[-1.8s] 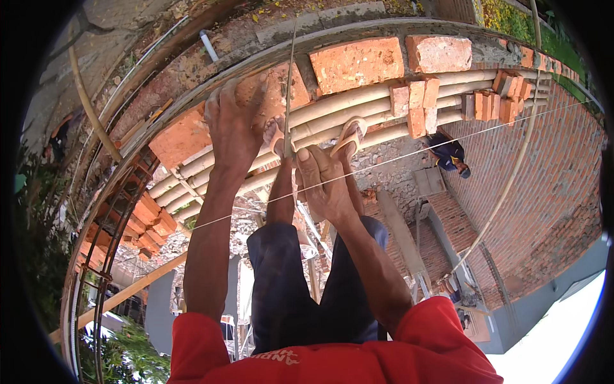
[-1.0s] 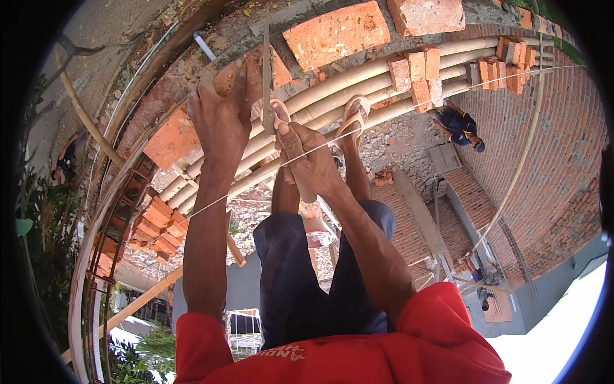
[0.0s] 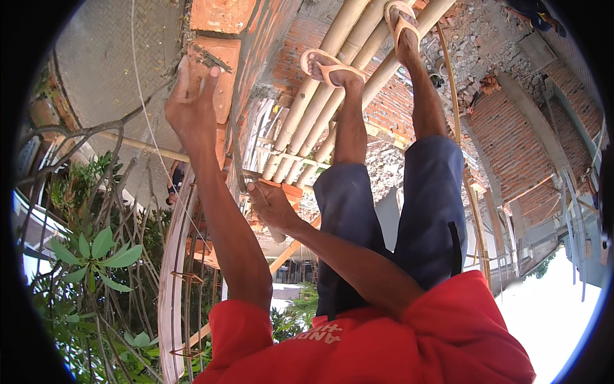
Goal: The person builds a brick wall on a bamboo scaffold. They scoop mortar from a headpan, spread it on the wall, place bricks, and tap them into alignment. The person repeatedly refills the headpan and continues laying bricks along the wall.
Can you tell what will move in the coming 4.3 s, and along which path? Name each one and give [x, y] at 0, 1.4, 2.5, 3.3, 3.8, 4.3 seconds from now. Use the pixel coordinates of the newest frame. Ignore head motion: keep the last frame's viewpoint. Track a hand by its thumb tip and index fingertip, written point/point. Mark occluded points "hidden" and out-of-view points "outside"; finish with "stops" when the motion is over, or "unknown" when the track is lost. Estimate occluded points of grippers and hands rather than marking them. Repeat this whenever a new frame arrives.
steel trowel with wooden handle: [240, 175] [232, 174] outside outside [490, 18] [477, 31]
left hand: [215, 70]/[187, 62] [204, 95]/[188, 85] unknown
right hand: [248, 185]/[249, 205] [239, 180]/[242, 205] [447, 12]/[457, 17] outside [480, 24]/[475, 25] [476, 51]/[449, 56]

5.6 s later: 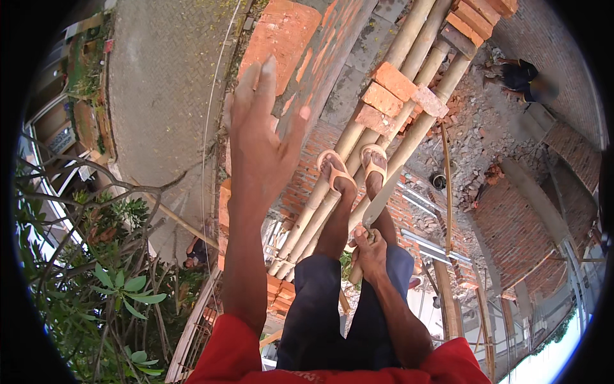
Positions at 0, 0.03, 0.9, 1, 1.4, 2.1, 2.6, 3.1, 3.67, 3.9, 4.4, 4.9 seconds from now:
steel trowel with wooden handle: [377, 206] [377, 206] [350, 56] [342, 54] [315, 51] [320, 101] [303, 158] [377, 86] outside outside [299, 48] [318, 101]
orange-red clay brick: [279, 46] [279, 46] [284, 45] [284, 47] [281, 51] [278, 59] [278, 53] [278, 53] [287, 46] [286, 48] [276, 66] [276, 66]
left hand: [309, 113]/[284, 71] [307, 153]/[294, 110] [285, 84]/[256, 62] [286, 84]/[259, 64] [292, 84]/[262, 67] [276, 69]/[270, 49] [236, 58]/[246, 52] [249, 64]/[254, 53] [295, 42]/[279, 19] [295, 42]/[279, 18] [197, 68]/[248, 63] [195, 96]/[232, 65]
right hand: [357, 229]/[358, 233] [360, 228]/[360, 233] [326, 107]/[340, 106] [326, 110]/[344, 103] [320, 113]/[341, 97] [293, 139]/[296, 138] [289, 207]/[289, 202] [357, 139]/[363, 139] outside/[416, 11] [387, 12]/[409, 21] [359, 73]/[376, 65] [350, 151]/[361, 138]

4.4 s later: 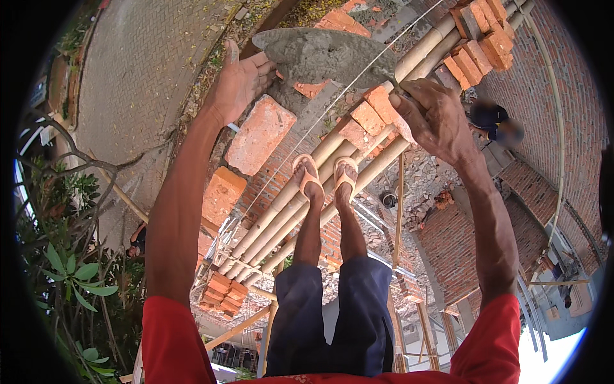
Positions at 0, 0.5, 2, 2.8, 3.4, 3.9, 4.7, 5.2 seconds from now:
steel trowel with wooden handle: [345, 60] [345, 110] [279, 184] [300, 165] [287, 170] [278, 204] outside [284, 48]
left hand: [228, 40]/[270, 53] [235, 67]/[261, 50] [283, 64]/[276, 52] [265, 64]/[273, 57] [309, 69]/[318, 39] [293, 56]/[290, 30] [299, 281]/[326, 266] [325, 260]/[348, 246]
right hand: [394, 99]/[404, 96] [366, 161]/[374, 152] [293, 214]/[272, 225] [329, 198]/[325, 209] [312, 195]/[288, 206] [302, 217]/[270, 230] [502, 70]/[513, 53] [305, 24]/[307, 19]

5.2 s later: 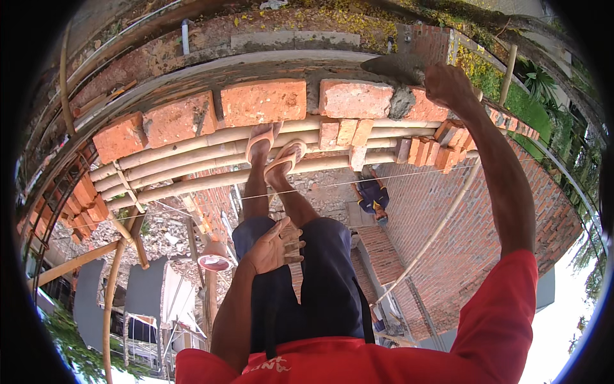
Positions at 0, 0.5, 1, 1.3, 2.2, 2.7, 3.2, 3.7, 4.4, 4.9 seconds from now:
steel trowel with wooden handle: [403, 68] [309, 56] [282, 60] [340, 79] [335, 136] [337, 147] [347, 153] [247, 135] [330, 113] [264, 93]
left hand: [278, 222]/[291, 218] [285, 217]/[295, 211] [287, 216]/[298, 208] [287, 217]/[297, 210] [255, 145]/[277, 139] [265, 100]/[293, 91] [261, 107]/[297, 104] [168, 167]/[191, 145] [253, 178]/[250, 153] [208, 200]/[215, 187]
right hand: [433, 82]/[435, 81] [347, 56]/[357, 53] [329, 69]/[338, 59] [381, 102]/[383, 85] [332, 178]/[339, 178] [326, 192]/[335, 188] [326, 194]/[333, 193] [247, 157]/[222, 166] [324, 130]/[302, 127] [247, 123]/[243, 118]

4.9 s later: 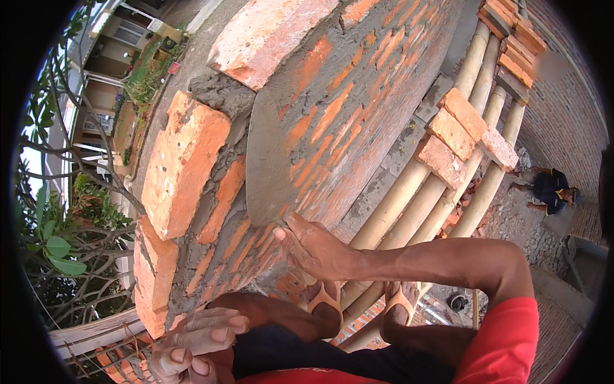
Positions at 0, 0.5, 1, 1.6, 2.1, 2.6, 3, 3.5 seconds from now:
steel trowel with wooden handle: [268, 182] [289, 213] [294, 90] [428, 28] [225, 269] [268, 199] [269, 121] [360, 16]
left hand: [197, 371]/[168, 341] outside outside unknown
right hand: [275, 236]/[284, 235] [318, 238]/[327, 228] [342, 69]/[343, 54] [440, 72]/[439, 62] [270, 276]/[273, 264] [311, 215]/[317, 209] [323, 149]/[319, 147] [388, 47]/[370, 62]

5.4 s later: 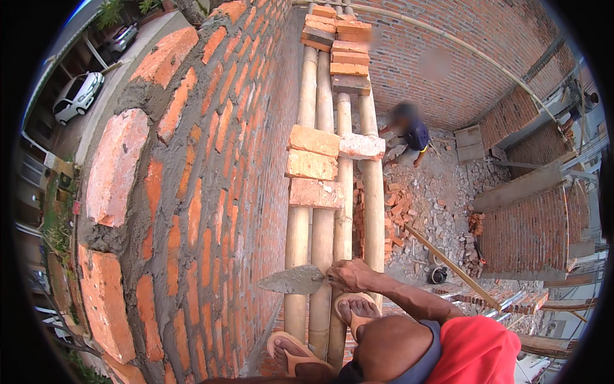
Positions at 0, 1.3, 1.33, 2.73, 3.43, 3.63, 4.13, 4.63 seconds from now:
steel trowel with wooden handle: [301, 280] [281, 232] [285, 234] [253, 266] [245, 270] [234, 276] [250, 244] [232, 234]
mortar bucket with wire handle: hidden hidden hidden [383, 157] [391, 187] [395, 198] [422, 237] [395, 260]
right hand: [329, 282]/[331, 271] [280, 277]/[261, 278] [286, 279]/[264, 279] [397, 207]/[406, 208] [385, 184]/[390, 195] [394, 184]/[380, 190] [459, 211]/[454, 225] [487, 237]/[460, 260]

